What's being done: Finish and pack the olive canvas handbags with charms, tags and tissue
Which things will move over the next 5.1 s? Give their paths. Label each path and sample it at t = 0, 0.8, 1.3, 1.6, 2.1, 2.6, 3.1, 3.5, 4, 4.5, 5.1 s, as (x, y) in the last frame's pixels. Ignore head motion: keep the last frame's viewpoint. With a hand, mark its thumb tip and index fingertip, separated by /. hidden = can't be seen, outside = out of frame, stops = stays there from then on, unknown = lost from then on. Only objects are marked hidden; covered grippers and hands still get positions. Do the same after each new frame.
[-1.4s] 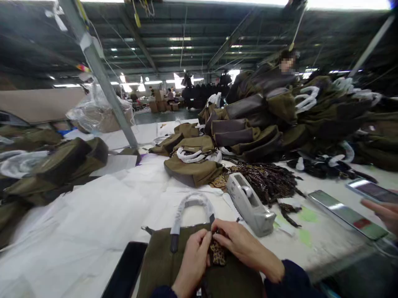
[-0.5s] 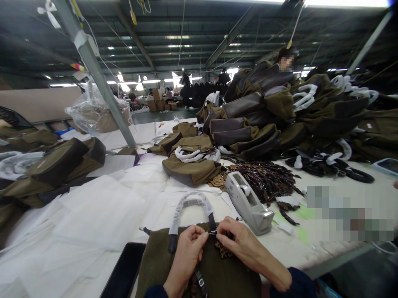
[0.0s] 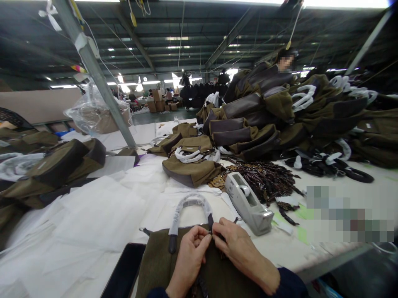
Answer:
leopard-print charm with braided cord: (216, 251) (218, 242) (217, 244) (215, 244) (226, 253) (227, 243) (225, 244) (230, 242) (231, 246) (229, 245) (228, 244)
left hand: (210, 233)/(209, 239) (207, 233)/(211, 238) (217, 234)/(220, 242) (210, 233)/(211, 234) (212, 241)/(216, 235) (220, 228)/(220, 229) (220, 229)/(216, 228) (219, 218)/(216, 221) (224, 223)/(221, 224) stops
right hand: (217, 234)/(217, 239) (220, 239)/(217, 233) (223, 235)/(218, 233) (223, 228)/(221, 233) (221, 239)/(224, 247) (227, 230)/(229, 234) (223, 229)/(222, 227) (245, 224)/(245, 230) (230, 218)/(232, 223) (226, 219)/(226, 222) (226, 219)/(225, 222)

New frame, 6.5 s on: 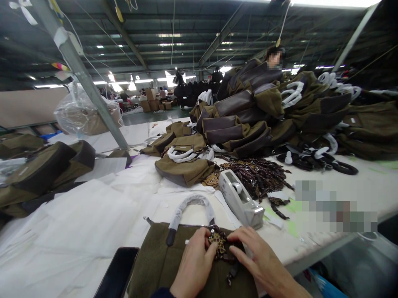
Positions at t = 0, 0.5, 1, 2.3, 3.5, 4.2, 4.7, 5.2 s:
olive canvas handbag: (187, 260) (188, 259) (187, 257) (171, 267) (160, 278) (121, 292) outside outside
leopard-print charm with braided cord: (218, 243) (213, 249) (205, 249) (197, 258) (197, 258) hidden hidden hidden
dark gray smartphone: (118, 272) (118, 272) (118, 272) (118, 272) (118, 272) (118, 272) (103, 236) (150, 205)
white tissue sheet: hidden hidden hidden hidden hidden hidden (29, 251) (77, 227)
left hand: (214, 244)/(213, 242) (214, 242)/(212, 246) (211, 234)/(209, 244) (199, 246)/(201, 253) (198, 249)/(198, 254) unknown
right hand: (233, 247)/(229, 246) (224, 257)/(219, 253) (217, 266)/(211, 265) (202, 237)/(204, 242) unknown

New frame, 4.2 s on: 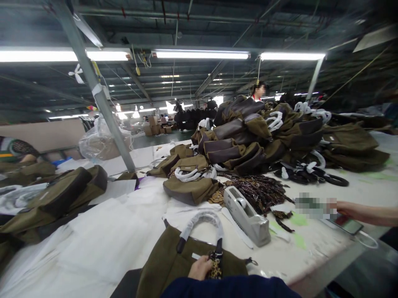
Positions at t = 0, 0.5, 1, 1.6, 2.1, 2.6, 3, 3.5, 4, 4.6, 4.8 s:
olive canvas handbag: (198, 242) (202, 227) stops
dark gray smartphone: (126, 284) (132, 247) (165, 220) (147, 214) (143, 232) (160, 234) (197, 231) (252, 195) (268, 202) (256, 209) (254, 208)
white tissue sheet: hidden (80, 255) (102, 243) (120, 222) (127, 208) (175, 209) (221, 207) (268, 173) (277, 188) (259, 190) (257, 190)
white tissue sheet: hidden hidden hidden (117, 264) (111, 272) (184, 261) (235, 253) (284, 245) (281, 237) (270, 243) (269, 244)

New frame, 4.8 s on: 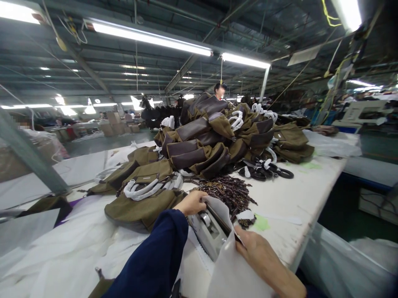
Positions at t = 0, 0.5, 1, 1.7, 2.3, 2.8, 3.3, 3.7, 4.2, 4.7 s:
white tissue sheet: (220, 209) (224, 218) (220, 221) (223, 225) (223, 225) (222, 224) (212, 214) hidden hidden hidden
white tissue sheet: (235, 273) (243, 274) (252, 276) outside (258, 290) (268, 267) (278, 241) (244, 234) (227, 226) (218, 219)
left hand: (203, 206)/(211, 203) (212, 210)/(211, 210) (205, 211)/(209, 206) (205, 211)/(210, 207) (206, 212)/(210, 208) (205, 212)/(210, 206) (205, 212)/(210, 206) (207, 204)/(209, 205) (205, 203)/(208, 198) (207, 193)/(205, 193)
right hand: (241, 241)/(235, 238) (239, 240)/(236, 239) (254, 246)/(253, 248) outside (257, 248)/(259, 257) unknown

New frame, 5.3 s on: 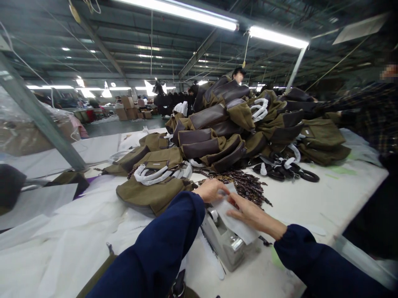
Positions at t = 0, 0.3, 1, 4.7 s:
white tissue sheet: (235, 215) (234, 215) (228, 211) (218, 214)
gray tape dispenser: (223, 238) (223, 238) (223, 238) (209, 231)
left hand: (222, 197)/(229, 194) (218, 202)/(224, 199) (224, 199)/(222, 198) (194, 229)/(191, 205)
right hand: (229, 212)/(231, 206) (230, 213)/(229, 208) (230, 217)/(230, 211) (231, 237)/(212, 210)

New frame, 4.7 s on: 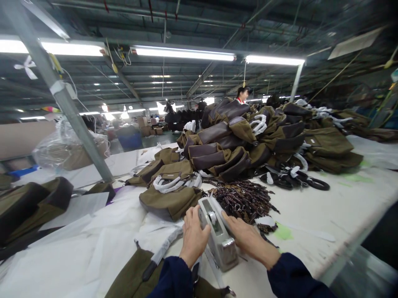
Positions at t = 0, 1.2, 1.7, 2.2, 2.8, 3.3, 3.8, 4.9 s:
olive canvas handbag: (159, 281) (159, 281) (159, 281) outside outside outside outside outside
leopard-print charm with braided cord: hidden hidden outside outside outside (189, 296) hidden outside
white tissue sheet: (229, 228) (238, 238) (233, 231) stops
white tissue sheet: (225, 218) (238, 232) (230, 224) stops
left hand: (204, 226)/(201, 207) (226, 216)/(228, 221) (195, 207)/(203, 197) outside outside outside outside outside
right hand: (238, 238)/(220, 213) (234, 220)/(231, 216) (243, 224)/(240, 215) outside outside outside outside (197, 280)/(200, 291)

